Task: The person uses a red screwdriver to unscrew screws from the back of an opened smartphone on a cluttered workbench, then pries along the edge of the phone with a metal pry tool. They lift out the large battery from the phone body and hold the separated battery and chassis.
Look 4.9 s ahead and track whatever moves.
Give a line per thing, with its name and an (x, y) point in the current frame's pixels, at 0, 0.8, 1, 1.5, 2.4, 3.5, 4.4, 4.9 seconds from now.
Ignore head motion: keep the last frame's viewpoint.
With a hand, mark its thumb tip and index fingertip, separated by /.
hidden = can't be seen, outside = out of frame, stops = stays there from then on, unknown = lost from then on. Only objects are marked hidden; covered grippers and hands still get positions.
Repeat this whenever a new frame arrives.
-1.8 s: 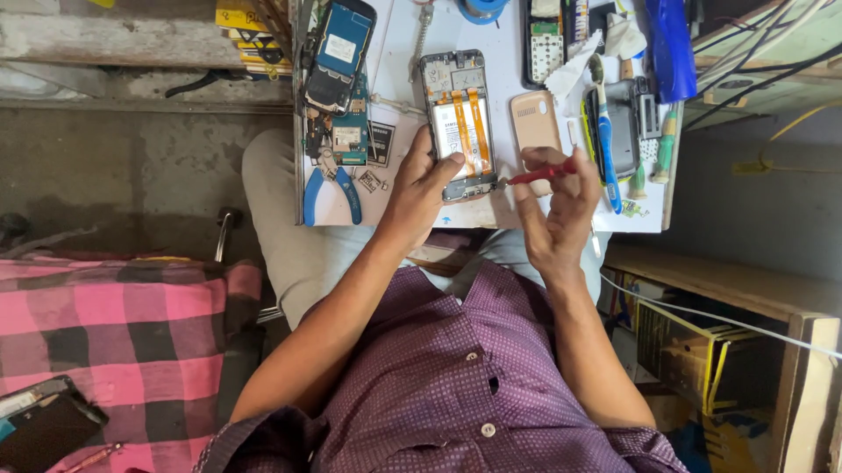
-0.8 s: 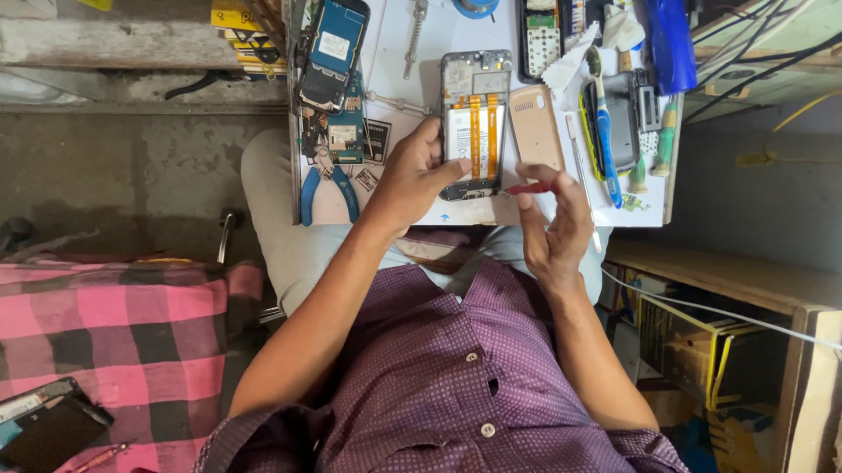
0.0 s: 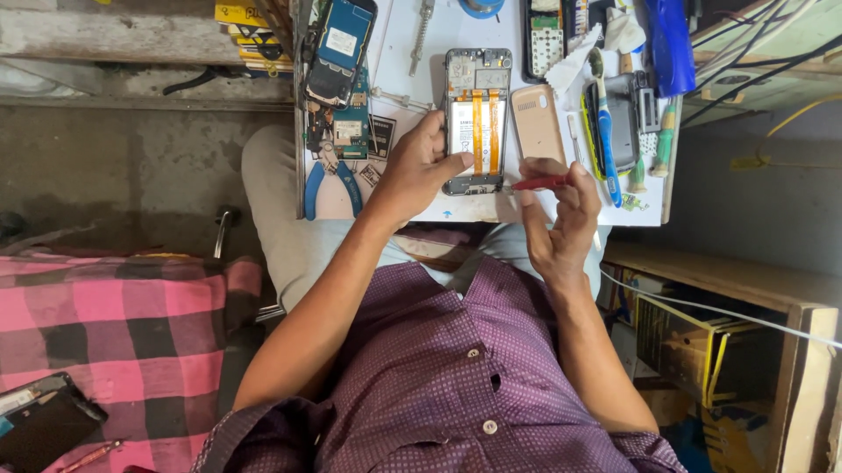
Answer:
red screwdriver: (539, 183) (561, 174) (587, 164) (553, 175) (536, 170) (509, 161) (477, 164) (468, 172)
opened smartphone with orange flex cables: (476, 121) (474, 120) (473, 117) (449, 150) (447, 152) (445, 141) stops
left hand: (472, 158)/(466, 115) (471, 155)/(468, 117) (468, 154)/(463, 112) (449, 168)/(428, 124) (488, 181)/(488, 167) (449, 191)/(447, 163) (436, 188)/(443, 161) (437, 188)/(443, 163)
right hand: (526, 194)/(574, 164) (537, 188)/(605, 157) (560, 177)/(645, 147) (523, 161)/(600, 143) (518, 171)/(574, 159) (491, 166)/(540, 142) (464, 176)/(496, 146) (459, 183)/(480, 159)

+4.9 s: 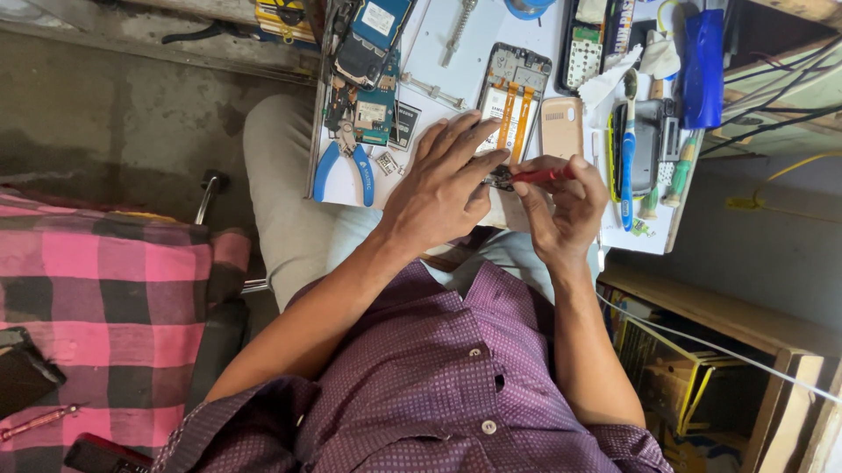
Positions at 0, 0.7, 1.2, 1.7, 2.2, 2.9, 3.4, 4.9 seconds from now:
red screwdriver: (541, 175) (522, 170) (518, 174) (521, 175) (524, 175) (526, 176) stops
left hand: (483, 189)/(501, 154) (484, 192)/(499, 155) (485, 192)/(497, 155) (485, 191)/(499, 154) (488, 193)/(495, 153) (459, 107)/(469, 79) (475, 97)/(473, 82) (485, 194)/(487, 155)
right hand: (518, 188)/(572, 158) (519, 184)/(543, 155) (519, 179)/(536, 150) (516, 180)/(538, 155) (520, 185)/(543, 159) (515, 184)/(544, 162) (517, 185)/(544, 165) (522, 190)/(562, 159)

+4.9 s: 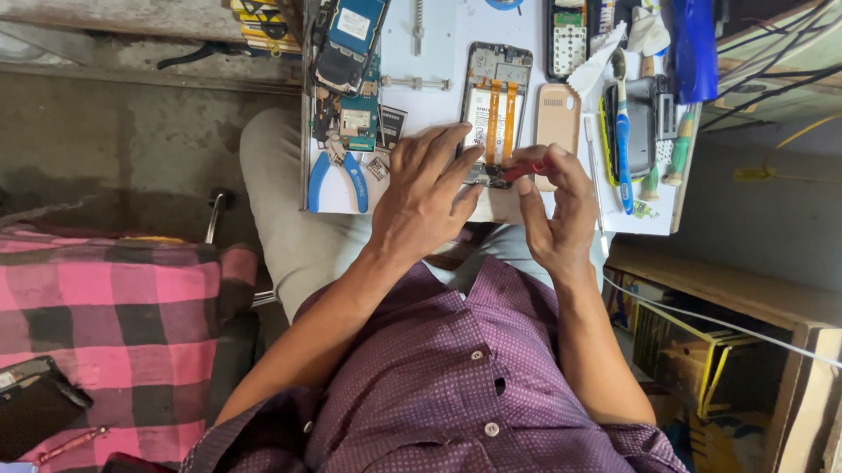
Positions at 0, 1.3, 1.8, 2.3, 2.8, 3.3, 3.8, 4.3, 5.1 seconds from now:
red screwdriver: (524, 168) (528, 167) (539, 160) (587, 161) (681, 170) (630, 165) (561, 152) (555, 152) (515, 153)
left hand: (479, 190)/(476, 149) (482, 190)/(476, 150) (481, 192)/(478, 151) (509, 201)/(506, 185) (552, 174)/(551, 162) (484, 191)/(479, 148) (474, 192)/(474, 161) stops
right hand: (517, 182)/(553, 145) (511, 183)/(554, 142) (513, 180)/(570, 136) (554, 176)/(634, 137) (644, 169)/(749, 166) (591, 171)/(685, 154) (530, 170)/(600, 134) (525, 168)/(593, 128) (502, 165)/(521, 132)

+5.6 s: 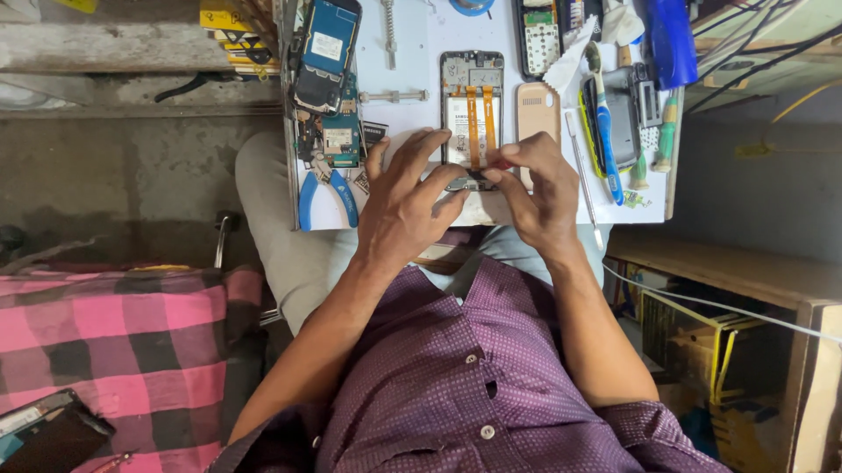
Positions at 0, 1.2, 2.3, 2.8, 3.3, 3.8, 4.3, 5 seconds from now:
red screwdriver: (501, 162) (506, 157) (512, 158) (512, 154) stops
right hand: (488, 171)/(505, 143) (509, 165)/(524, 127) (492, 177)/(531, 141) (503, 169)/(530, 129) (507, 170)/(531, 130) (503, 171)/(535, 126) stops

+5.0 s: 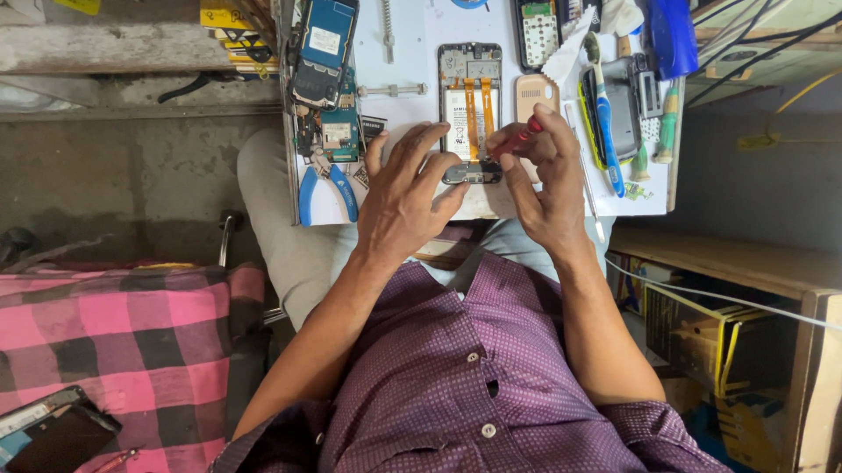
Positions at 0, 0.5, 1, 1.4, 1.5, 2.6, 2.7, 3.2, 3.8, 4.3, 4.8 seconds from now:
red screwdriver: (516, 138) (514, 140) (519, 142) (567, 137) (570, 139) (554, 143) (537, 143) (520, 141) (485, 150) stops
left hand: (464, 189)/(452, 163) (463, 189)/(447, 160) (466, 194)/(453, 151) (502, 189)/(497, 171) (509, 183)/(504, 173) (463, 192)/(455, 146) (462, 191)/(452, 152) (462, 190)/(448, 167) stops
right hand: (501, 160)/(536, 110) (495, 166)/(534, 112) (498, 163)/(538, 112) (547, 154)/(616, 104) (548, 157)/(618, 107) (526, 164)/(594, 120) (511, 163)/(576, 119) (496, 162)/(551, 117) (469, 162)/(489, 133) stops

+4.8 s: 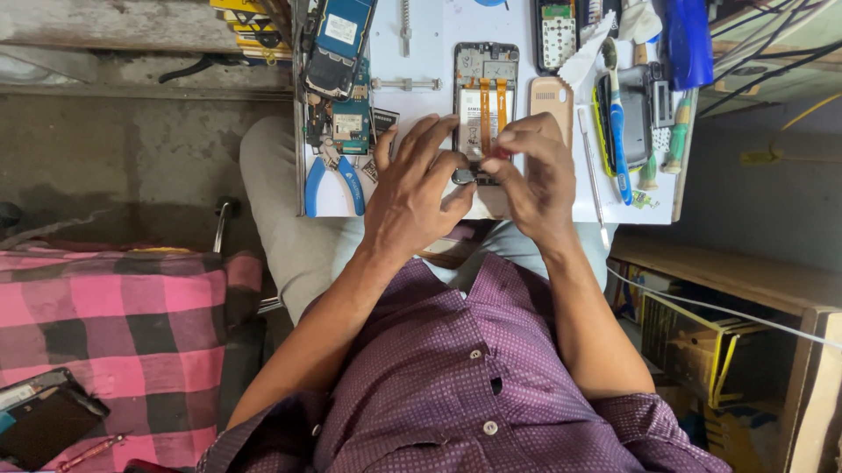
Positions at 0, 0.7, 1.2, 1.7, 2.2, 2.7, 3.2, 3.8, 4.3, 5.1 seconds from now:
red screwdriver: (499, 151) (499, 147) (501, 148) (510, 142) (508, 141) (506, 144) (506, 142) (538, 133) (548, 143) (539, 143)
left hand: (472, 188)/(456, 166) (470, 190)/(456, 168) (470, 188)/(457, 166) (471, 189)/(459, 168) (472, 188)/(458, 169) (472, 189)/(458, 169) (472, 190)/(459, 167) (474, 192)/(461, 170) (478, 193)/(478, 150) (472, 190)/(475, 151)
right hand: (484, 160)/(503, 134) (485, 168)/(512, 123) (486, 170)/(517, 124) (494, 161)/(528, 113) (490, 165)/(523, 115) (492, 163)/(521, 117) (492, 166)/(521, 115) (515, 152)/(570, 104) (526, 162)/(582, 121) (517, 160)/(573, 119)

